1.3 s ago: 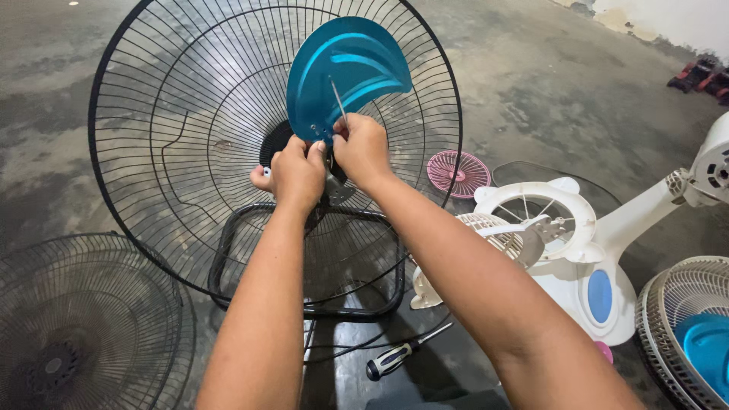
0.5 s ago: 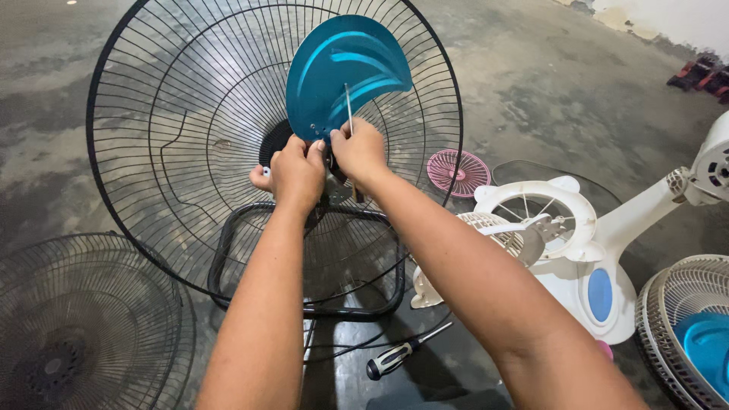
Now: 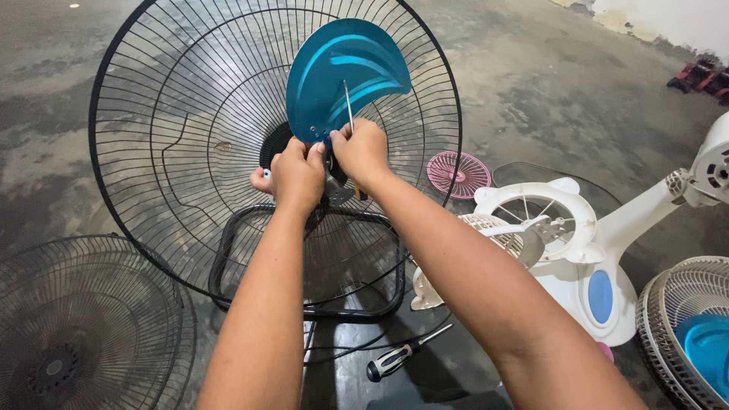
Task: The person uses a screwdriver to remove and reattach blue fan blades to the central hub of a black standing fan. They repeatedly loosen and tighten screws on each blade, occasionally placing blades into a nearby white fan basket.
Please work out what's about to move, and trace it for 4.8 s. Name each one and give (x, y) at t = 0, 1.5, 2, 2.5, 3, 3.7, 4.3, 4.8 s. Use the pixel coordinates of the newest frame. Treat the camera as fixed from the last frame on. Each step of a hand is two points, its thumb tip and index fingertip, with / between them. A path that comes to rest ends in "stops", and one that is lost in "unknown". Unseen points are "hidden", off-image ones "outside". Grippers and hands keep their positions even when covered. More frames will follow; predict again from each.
blue fan blade: (342, 74) (352, 102) stops
small yellow-handled screwdriver: (353, 139) (384, 168) (470, 218) (547, 261) (602, 306) (609, 327) (607, 323) (583, 294)
left hand: (321, 146)/(316, 151) (352, 199)/(323, 154) (439, 227)/(421, 188) (519, 261)/(511, 222) (594, 305)/(587, 266) (583, 312)/(584, 285) (578, 308)/(582, 283) (569, 303)/(561, 266)
right hand: (334, 135)/(343, 142) (372, 176)/(378, 173) (462, 224)/(467, 224) (538, 267)/(542, 266) (590, 305)/(595, 306) (593, 327)/(599, 325) (594, 320)/(597, 316) (571, 299)/(575, 293)

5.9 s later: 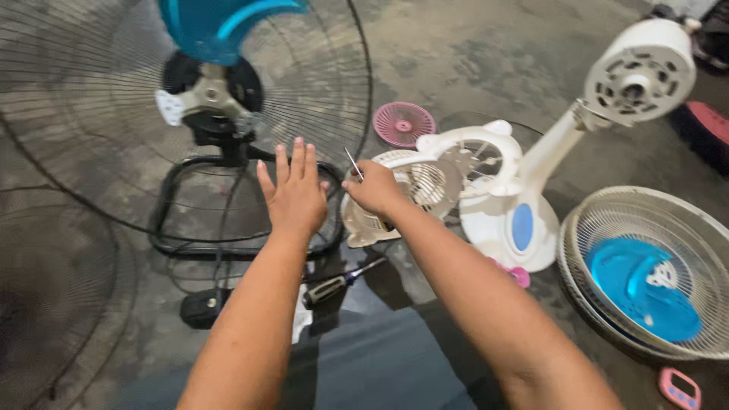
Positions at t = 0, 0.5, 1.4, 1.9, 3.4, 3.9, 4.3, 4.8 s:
blue fan blade: (216, 23) (216, 23) (204, 4) (205, 3) (214, 8) stops
small yellow-handled screwdriver: (360, 175) (281, 137) (224, 83) (208, 69) (251, 89) (220, 69) (233, 73) (246, 91)
left hand: (325, 184)/(308, 146) (223, 142)/(190, 101) (196, 93)/(192, 89) (197, 94)/(196, 78) (206, 98)/(202, 76) (202, 94)/(204, 77) stops
right hand: (344, 184)/(354, 174) (269, 142)/(273, 126) (215, 89)/(218, 85) (231, 87)/(233, 79) (253, 77)/(252, 90) (234, 84)/(232, 81) (255, 87)/(238, 56) (229, 84)/(239, 97)

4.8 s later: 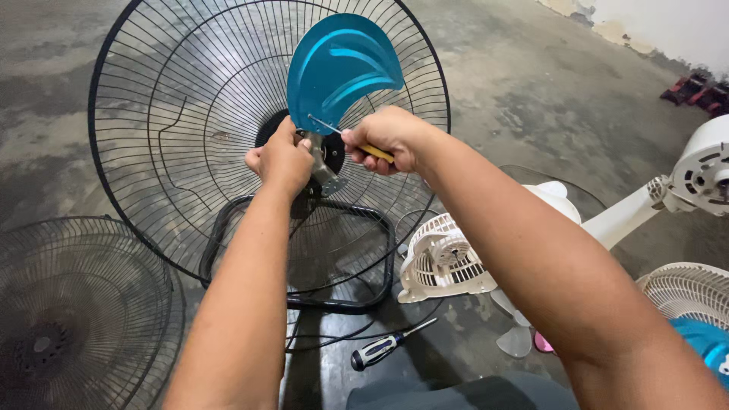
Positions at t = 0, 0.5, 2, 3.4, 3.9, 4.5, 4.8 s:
small yellow-handled screwdriver: (358, 142) (341, 127) (360, 148) (348, 132) (345, 136) (360, 152) (393, 186)
left hand: (308, 143)/(310, 127) (309, 143)/(309, 122) (313, 143)/(311, 127) (307, 131)/(313, 126) (306, 131)/(312, 125) (310, 135)/(305, 127) (330, 161)/(294, 119)
right hand: (342, 135)/(351, 148) (358, 147)/(360, 140) (349, 157)/(354, 161) (354, 139)/(360, 139) (356, 144)/(358, 146) (360, 161)/(362, 156) (384, 190)/(388, 182)

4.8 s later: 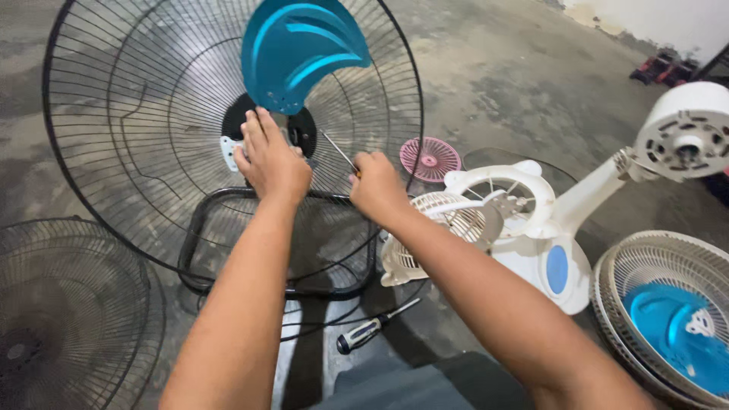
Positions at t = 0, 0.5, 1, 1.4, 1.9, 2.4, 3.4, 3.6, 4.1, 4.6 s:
small yellow-handled screwdriver: (355, 170) (428, 219) (437, 270) (426, 296) (423, 295) (418, 289) (420, 307) stops
large black, white and blue screwdriver: (374, 327) (374, 327) (374, 327) (387, 302) (392, 287) (409, 262) (337, 173) (338, 157) (334, 129) (331, 124)
left hand: (297, 149)/(257, 107) (386, 216)/(374, 175) (398, 259)/(394, 235) (385, 300)/(381, 292) (386, 294)/(383, 286) (404, 273)/(395, 260) (324, 176)/(321, 178) (283, 155)/(273, 150) (270, 123)/(262, 99) (269, 117)/(271, 112)
right hand: (353, 177)/(356, 168) (417, 220)/(426, 213) (428, 269)/(436, 269) (420, 282)/(427, 282) (426, 283)/(427, 283) (419, 270)/(427, 268) (331, 180)/(333, 186) (328, 170)/(341, 160) (336, 147)/(350, 135) (335, 146)/(349, 127)

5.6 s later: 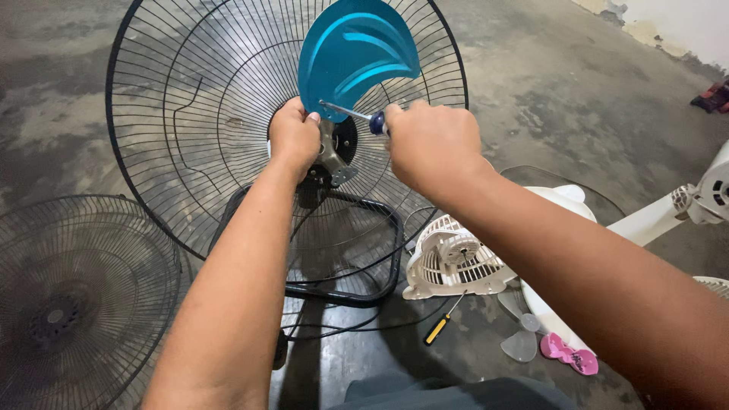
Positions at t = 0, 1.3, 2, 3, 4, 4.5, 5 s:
blue fan blade: (353, 55) (353, 52) (356, 54) (356, 53) (355, 53) (351, 51) (352, 96)
large black, white and blue screwdriver: (380, 122) (382, 121) (386, 133) (382, 150) (385, 142) (398, 143) (491, 179)
left hand: (316, 114)/(321, 106) (315, 114)/(318, 109) (315, 116)/(319, 106) (316, 116)/(319, 102) (315, 117)/(317, 103) (318, 119)/(316, 108) (366, 142)/(329, 104)
right hand: (397, 140)/(399, 128) (396, 150)/(410, 127) (404, 159)/(404, 142) (387, 179)/(386, 168) (399, 173)/(403, 158) (385, 169)/(393, 146) (458, 182)/(476, 178)

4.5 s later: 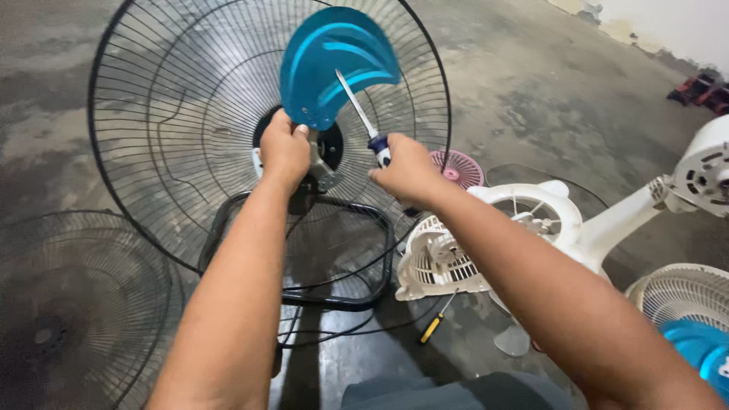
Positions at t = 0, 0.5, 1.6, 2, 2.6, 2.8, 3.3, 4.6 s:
blue fan blade: (334, 60) (334, 103) (318, 111) (318, 111) (318, 111) (318, 111) (318, 111) (330, 128)
small yellow-handled screwdriver: (439, 318) (439, 318) (451, 286) (454, 277) (468, 278) (476, 276) (498, 269) (358, 152)
large black, white and blue screwdriver: (380, 147) (466, 176) (500, 289) (492, 290) (485, 295) (481, 287) (476, 313) (476, 313)
left hand: (304, 127)/(302, 116) (352, 148)/(314, 112) (463, 270)/(462, 266) (444, 292)/(440, 289) (458, 288)/(459, 279) (471, 285)/(475, 275) (497, 281)/(493, 264) (295, 113)/(285, 89)
right hand: (371, 173)/(378, 150) (442, 183)/(460, 178) (493, 281)/(499, 290) (485, 282)/(490, 291) (478, 290)/(489, 294) (486, 288)/(498, 290) (497, 261)/(486, 262) (352, 157)/(352, 143)

